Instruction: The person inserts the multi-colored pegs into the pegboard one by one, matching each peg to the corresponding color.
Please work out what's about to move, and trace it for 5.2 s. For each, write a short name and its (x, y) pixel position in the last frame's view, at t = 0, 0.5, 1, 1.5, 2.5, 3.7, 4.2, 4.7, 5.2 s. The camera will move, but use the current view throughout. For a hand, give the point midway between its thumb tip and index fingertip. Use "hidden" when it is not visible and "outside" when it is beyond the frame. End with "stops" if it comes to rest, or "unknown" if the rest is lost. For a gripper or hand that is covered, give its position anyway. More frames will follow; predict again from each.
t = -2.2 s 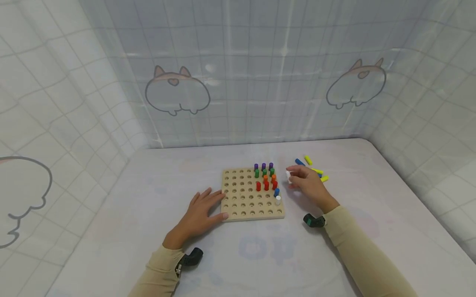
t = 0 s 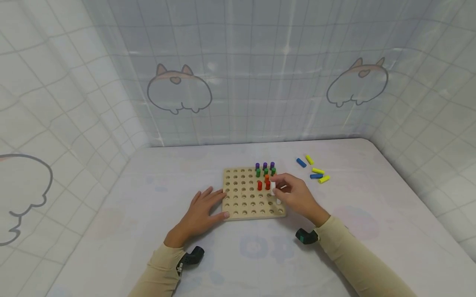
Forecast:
white peg: (273, 188) (272, 191) (271, 195) (270, 197) stops
right hand: (265, 187) (265, 191) (264, 195) (264, 197) (263, 200) (263, 200) (275, 184) (300, 174) (319, 172)

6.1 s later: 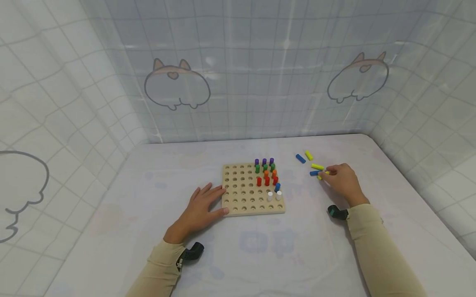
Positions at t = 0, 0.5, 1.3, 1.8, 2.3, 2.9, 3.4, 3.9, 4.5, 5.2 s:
yellow peg: (324, 175) (323, 175) (320, 173) (308, 175) (300, 183) (290, 194) (287, 197) (283, 201) stops
right hand: (319, 174) (318, 175) (315, 170) (303, 173) (294, 180) (283, 193) (280, 196) (277, 201) unknown

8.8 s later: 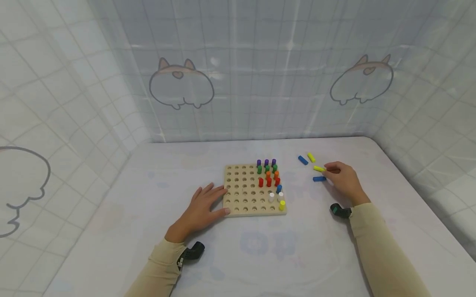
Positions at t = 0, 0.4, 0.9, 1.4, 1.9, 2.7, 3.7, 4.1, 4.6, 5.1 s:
blue peg: (319, 179) (319, 179) (319, 179) (319, 177) (324, 167) (300, 168) (282, 175) (279, 175) (277, 175) (274, 181)
right hand: (320, 170) (319, 173) (317, 179) (317, 179) (322, 170) (296, 168) (276, 175) (272, 176) (272, 176) (268, 182)

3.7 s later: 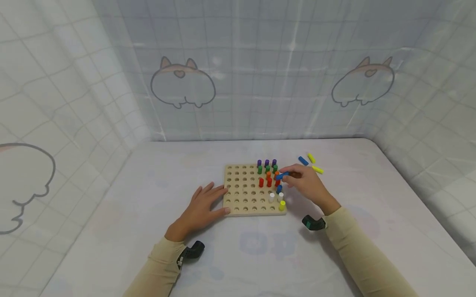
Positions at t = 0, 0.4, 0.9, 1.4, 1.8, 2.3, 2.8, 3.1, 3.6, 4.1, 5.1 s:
blue peg: (282, 176) (279, 175) (277, 175) (275, 181) (273, 185) (273, 186) (273, 184) (271, 185) stops
right hand: (276, 176) (273, 176) (272, 176) (268, 183) (266, 187) (266, 186) (267, 184) (266, 184) (273, 174) (298, 161) (313, 166)

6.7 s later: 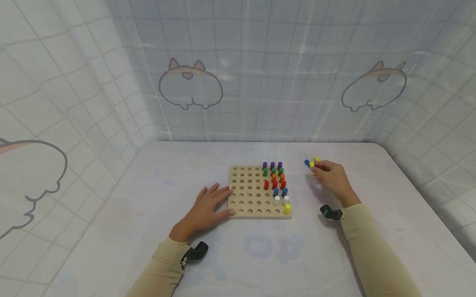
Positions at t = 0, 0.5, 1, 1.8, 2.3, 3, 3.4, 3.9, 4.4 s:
yellow peg: (312, 167) (308, 168) (299, 176) (290, 190) (286, 196) (281, 202) (279, 207) (279, 210) (278, 211)
right hand: (307, 166) (302, 165) (294, 173) (285, 188) (280, 195) (275, 202) (273, 207) (272, 212) (272, 213)

